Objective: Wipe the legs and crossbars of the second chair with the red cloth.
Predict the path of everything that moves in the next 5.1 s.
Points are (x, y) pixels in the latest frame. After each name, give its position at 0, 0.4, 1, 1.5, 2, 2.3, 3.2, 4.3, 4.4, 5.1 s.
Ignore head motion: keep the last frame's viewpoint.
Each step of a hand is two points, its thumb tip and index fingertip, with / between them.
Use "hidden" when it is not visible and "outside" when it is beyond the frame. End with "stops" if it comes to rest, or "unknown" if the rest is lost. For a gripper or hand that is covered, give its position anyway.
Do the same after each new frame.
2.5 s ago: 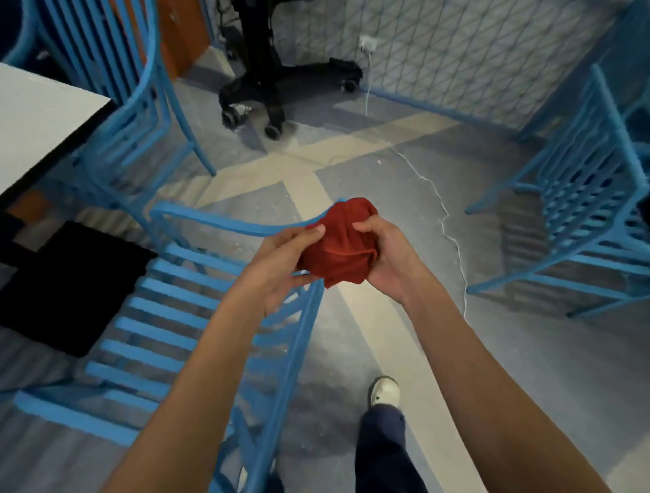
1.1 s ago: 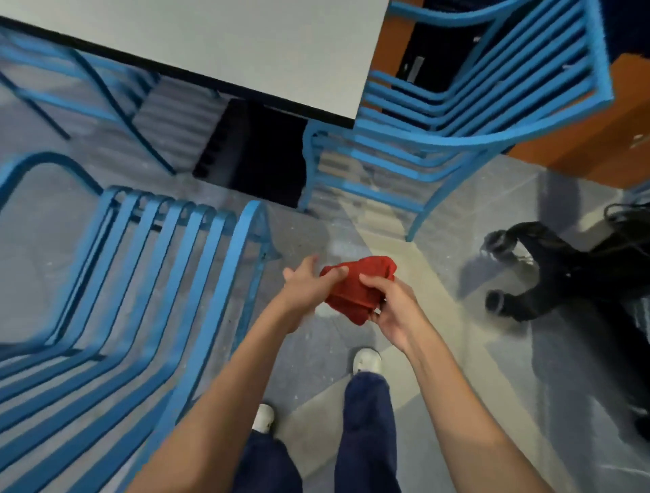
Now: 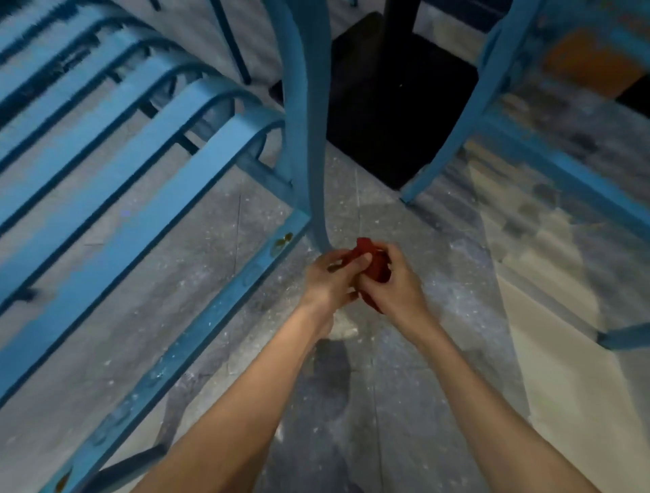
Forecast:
red cloth: (372, 266) (354, 274) (336, 275) (329, 273) (329, 263) (331, 273) (323, 269) stops
left hand: (371, 256)/(360, 253) (310, 250)/(311, 251) (313, 227)/(306, 207) (315, 228)/(313, 210) (316, 227)/(312, 208) (315, 228)/(313, 209) (314, 228)/(314, 213) (315, 228)/(312, 211) (315, 228)/(311, 210) (302, 224)/(307, 216)
right hand: (352, 271)/(366, 242) (348, 264)/(351, 254) (335, 261)/(335, 254) (330, 261)/(333, 250) (329, 250)/(333, 236) (333, 258)/(335, 247) (329, 254)/(332, 241) (324, 263)/(333, 241) (329, 259)/(333, 243) (329, 254)/(330, 247)

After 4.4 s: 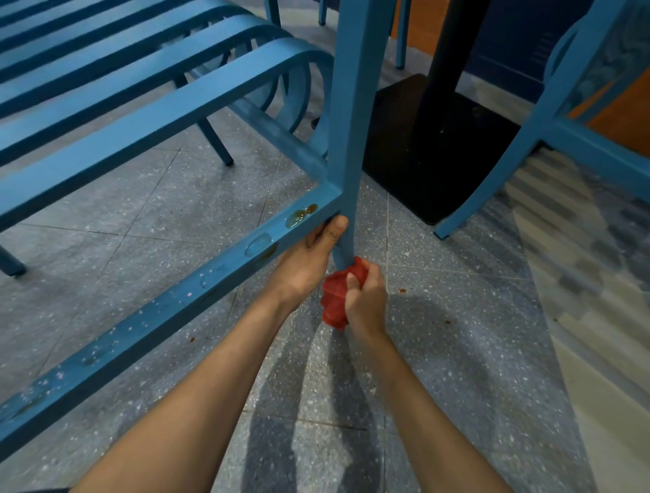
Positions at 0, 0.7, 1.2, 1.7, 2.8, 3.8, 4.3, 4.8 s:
red cloth: (338, 294) (343, 284) (342, 254) (361, 215) (352, 295) (341, 303) (336, 305) (343, 250)
left hand: (343, 215)/(341, 202) (329, 209)/(335, 201) (330, 209)/(342, 203) (330, 209)/(338, 197) (334, 211)/(337, 205) (337, 214)/(336, 201) (337, 212)/(339, 199) (320, 214)/(340, 206)
right hand: (350, 277)/(357, 261) (352, 266)/(354, 257) (351, 240)/(359, 220) (369, 223)/(363, 204) (361, 277)/(352, 259) (351, 288)/(355, 281) (350, 280)/(353, 283) (351, 232)/(356, 221)

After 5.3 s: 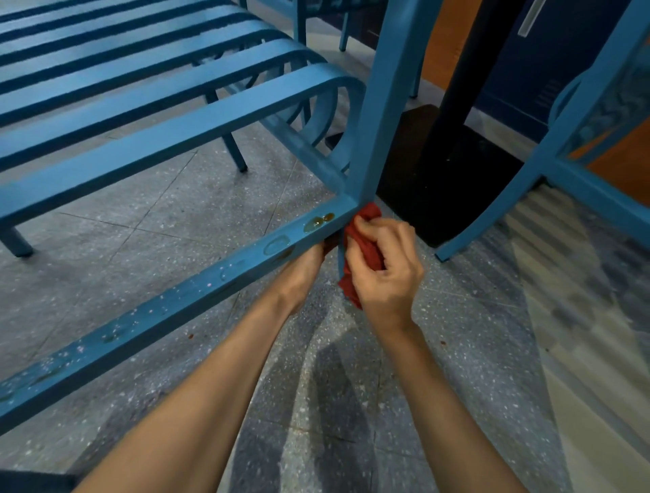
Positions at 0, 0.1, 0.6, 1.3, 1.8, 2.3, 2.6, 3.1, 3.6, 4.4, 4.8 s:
red cloth: (364, 250) (354, 252) (350, 344) (332, 287) (341, 298) (342, 296) (348, 300) (341, 288) (340, 280) (345, 281) (345, 266)
left hand: (334, 218)/(356, 214) (336, 223)/(360, 222) (342, 293)/(338, 279) (336, 290)/(331, 268) (339, 287)/(342, 269) (338, 282)/(342, 267) (346, 298)/(349, 279) (342, 284)/(347, 265) (344, 275)/(342, 255) (354, 280)/(339, 255) (349, 268)/(340, 239)
right hand: (355, 237)/(359, 220) (347, 257)/(345, 241) (350, 298)/(351, 293) (354, 304)/(349, 271) (359, 304)/(350, 276) (351, 292)/(340, 266) (354, 274)/(342, 256) (357, 280)/(338, 257) (354, 279)/(338, 254) (370, 201)/(355, 187) (361, 198)/(343, 199)

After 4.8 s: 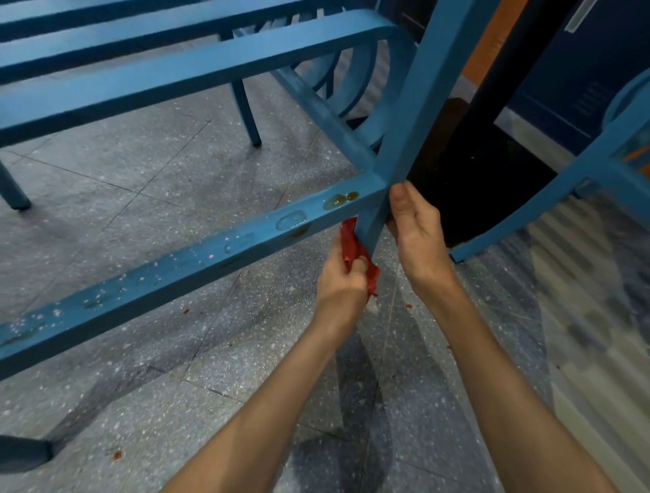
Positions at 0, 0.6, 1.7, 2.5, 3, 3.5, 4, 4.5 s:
red cloth: (359, 255) (360, 259) (364, 253) (377, 243) (361, 261) (372, 236) (376, 233) (368, 257)
left hand: (363, 258)/(356, 225) (363, 260)/(364, 235) (370, 262)/(352, 219) (393, 256)/(361, 196) (363, 280)/(350, 232) (382, 258)/(356, 205) (379, 242)/(366, 194) (367, 267)/(355, 226)
right hand: (391, 179)/(368, 179) (389, 185)/(369, 177) (391, 186)/(369, 184) (390, 189)/(372, 189) (388, 191)/(372, 187) (386, 190)/(370, 183) (384, 194)/(371, 182) (383, 199)/(372, 184)

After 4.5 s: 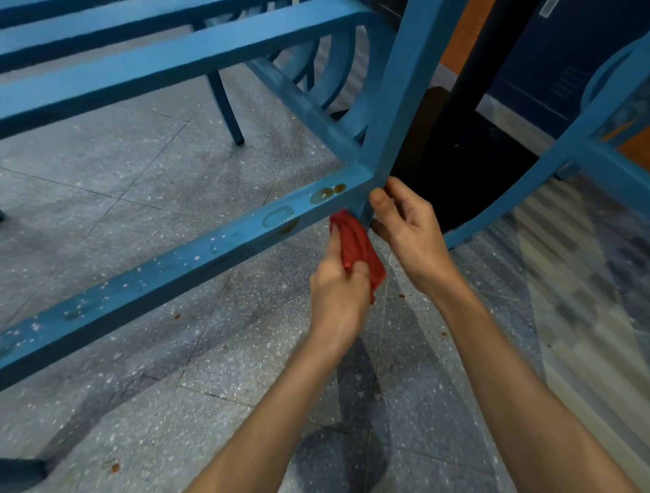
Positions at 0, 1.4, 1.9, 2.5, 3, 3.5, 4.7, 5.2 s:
red cloth: (359, 250) (348, 285) (346, 293) (404, 302) (375, 226) (361, 219) (323, 247) (305, 255)
left hand: (358, 259)/(343, 220) (345, 284)/(351, 267) (331, 267)/(358, 268) (328, 295)/(333, 270) (230, 224)/(237, 175) (150, 301)/(150, 258) (104, 299)/(113, 255) (103, 300)/(111, 257)
right hand: (371, 191)/(359, 175) (359, 210)/(352, 199) (361, 234)/(355, 224) (378, 270)/(367, 243) (363, 188)/(347, 152) (364, 190)/(343, 163) (316, 213)/(306, 193) (302, 221)/(289, 194)

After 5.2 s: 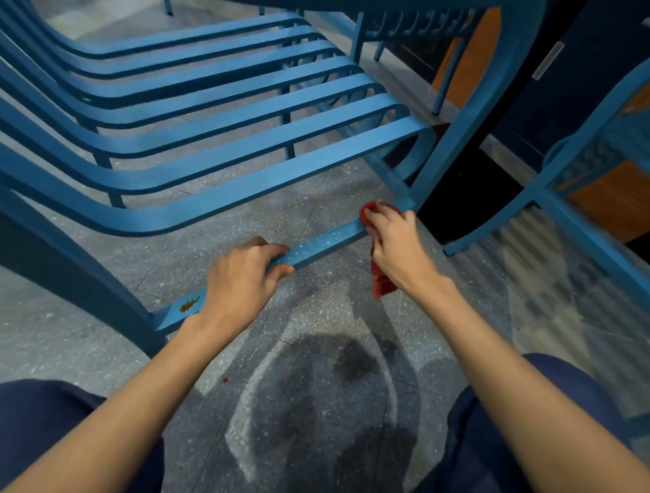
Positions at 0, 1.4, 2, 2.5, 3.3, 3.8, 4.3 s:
red cloth: (376, 247) (381, 243) (365, 255) (327, 269) (328, 278) (295, 280) (306, 272)
left hand: (294, 259)/(288, 240) (292, 262)/(288, 241) (292, 263)/(287, 241) (285, 269)/(278, 248) (271, 280)/(265, 255) (258, 284)/(252, 257) (259, 284)/(252, 258)
right hand: (377, 228)/(368, 212) (387, 231)/(368, 213) (369, 243)/(352, 218) (315, 240)/(314, 234) (312, 260)/(305, 248) (287, 265)/(283, 247) (302, 248)/(301, 239)

